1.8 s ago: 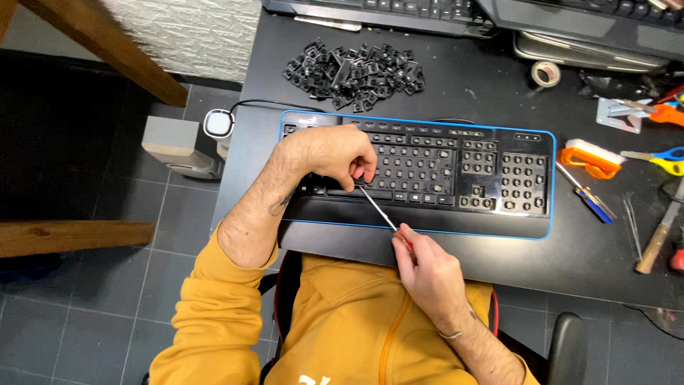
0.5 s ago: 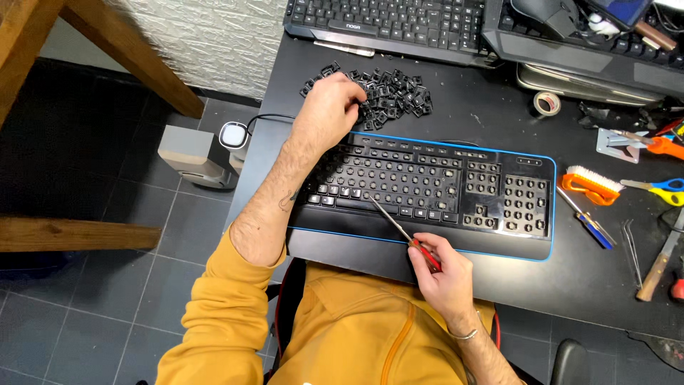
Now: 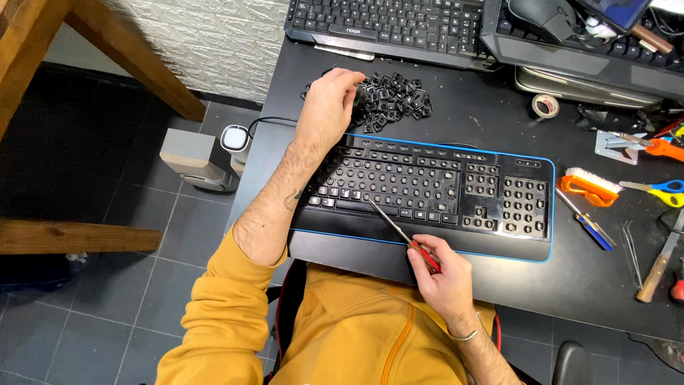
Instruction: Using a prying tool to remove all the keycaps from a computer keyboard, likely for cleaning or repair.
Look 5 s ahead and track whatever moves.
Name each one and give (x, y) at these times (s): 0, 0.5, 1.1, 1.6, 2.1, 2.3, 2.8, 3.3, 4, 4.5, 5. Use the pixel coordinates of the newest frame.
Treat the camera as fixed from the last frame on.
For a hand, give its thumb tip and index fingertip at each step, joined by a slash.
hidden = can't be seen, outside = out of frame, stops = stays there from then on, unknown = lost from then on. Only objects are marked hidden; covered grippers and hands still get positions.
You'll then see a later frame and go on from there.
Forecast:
red-handled screwdriver: (407, 238) (410, 240) (397, 237) (392, 229) (393, 236) (394, 235) (394, 236) (391, 236) (391, 234) (386, 228) (391, 223)
black keycap: (357, 195) (357, 195) (357, 195) (359, 196) (359, 195) (360, 191) (359, 119) hidden hidden hidden hidden
left hand: (349, 90)/(363, 79) (373, 170)/(369, 173) (347, 200)/(361, 201) (346, 201)/(361, 201) (345, 201)/(359, 193) (353, 204)/(364, 190) (369, 130)/(361, 122) (357, 98)/(371, 90) (330, 199)/(342, 188) (338, 203)/(346, 189) (339, 204)/(346, 189)
right hand: (412, 253)/(417, 240) (414, 252)/(421, 238) (405, 250)/(402, 238) (398, 243)/(395, 231) (397, 249)/(400, 233) (398, 248)/(398, 234) (398, 249)/(400, 236) (396, 249)/(398, 237) (400, 248)/(398, 239) (397, 246)/(389, 228) (405, 241)/(396, 226)

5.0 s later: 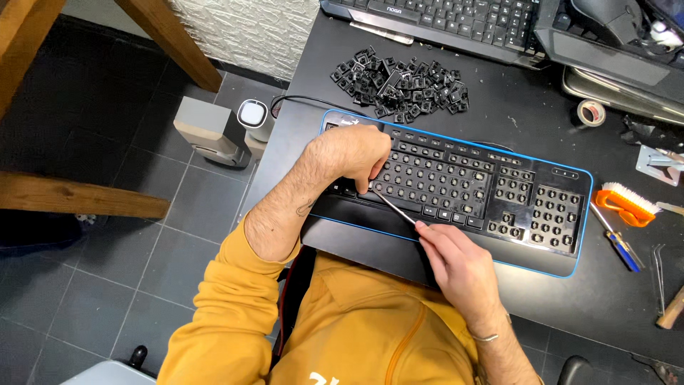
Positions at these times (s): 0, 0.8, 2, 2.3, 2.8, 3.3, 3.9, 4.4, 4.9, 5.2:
red-handled screwdriver: (413, 221) (417, 212) (413, 223) (414, 225) (413, 222) (396, 239) (386, 227) stops
black keycap: (372, 184) (372, 185) (385, 108) hidden hidden hidden hidden hidden hidden hidden
left hand: (358, 195)/(366, 181) (362, 194)/(370, 180) (385, 116)/(387, 106) (392, 110)/(391, 104) (392, 135)/(401, 126) (344, 189)/(360, 193) (348, 191)/(362, 195) (347, 187)/(361, 177) stops
right hand: (425, 242)/(418, 226) (431, 222)/(421, 215) (420, 240)/(420, 222) (417, 239)/(417, 222) (420, 239)/(424, 223) (406, 256)/(415, 257) (394, 242)/(390, 229) (394, 241)/(392, 230) (393, 246)/(395, 236) (396, 245)/(400, 231)

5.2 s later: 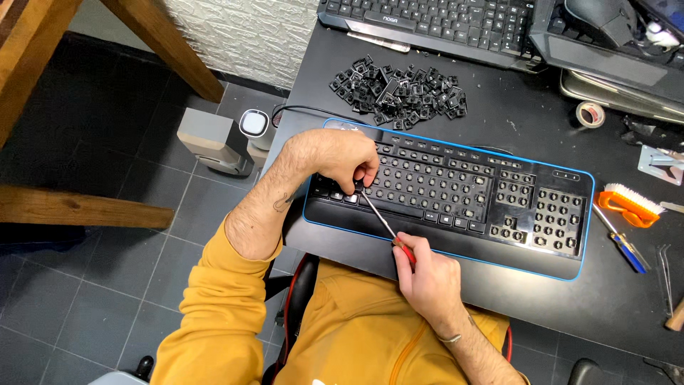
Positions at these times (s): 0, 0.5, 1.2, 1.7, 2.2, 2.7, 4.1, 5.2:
red-handled screwdriver: (392, 234) (397, 232) (396, 232) (394, 237) (384, 230) stops
left hand: (348, 190)/(361, 185) (387, 146)/(372, 136) (385, 107)/(385, 109) (340, 191)/(357, 190) (336, 190)/(356, 193) (337, 195)/(353, 193) (345, 181)/(343, 180) (380, 102)/(375, 106)
right hand: (399, 250)/(403, 236) (405, 250)/(407, 233) (401, 247)/(403, 234) (407, 255)/(406, 246) (396, 244)/(389, 233) (387, 241)/(381, 230) (391, 249)/(393, 239) (387, 247)/(389, 231)

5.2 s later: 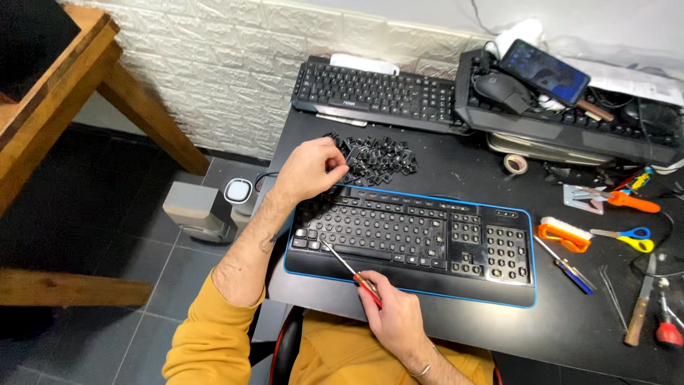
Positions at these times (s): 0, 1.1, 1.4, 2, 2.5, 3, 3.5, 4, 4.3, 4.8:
red-handled screwdriver: (355, 275) (357, 276) (354, 277) (347, 273) (340, 270) (350, 277) (352, 276) stops
left hand: (343, 167)/(340, 171) (328, 197)/(333, 197) (310, 239)/(314, 230) (313, 248)/(313, 235) (312, 252)/(312, 235) (311, 247)/(311, 235) (310, 247)/(311, 234) (305, 227)/(305, 225) (360, 180)/(364, 179) (356, 157)/(368, 154)
right hand: (363, 292)/(363, 276) (365, 293)/(368, 277) (365, 293)/(365, 279) (359, 287)/(352, 274) (350, 280)/(346, 270) (359, 293)/(360, 284) (364, 290)/(362, 280) stops

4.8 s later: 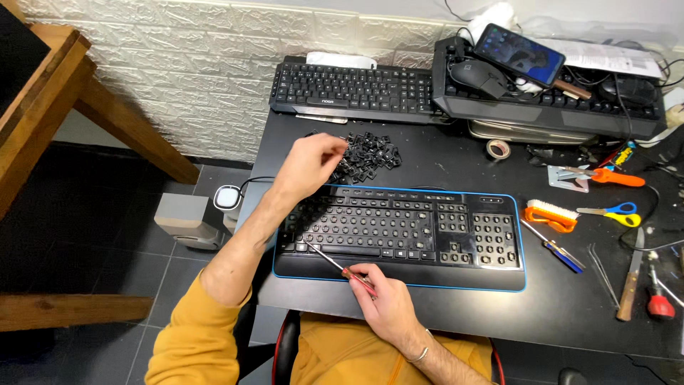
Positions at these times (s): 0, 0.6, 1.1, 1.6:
red-handled screwdriver: (343, 271) (347, 270) (327, 268) (318, 264)
left hand: (335, 155)/(347, 150) (287, 252)/(297, 238) stops
right hand: (354, 282)/(351, 272) (362, 283)/(357, 273) (342, 281)/(337, 268) (331, 273)/(325, 262)

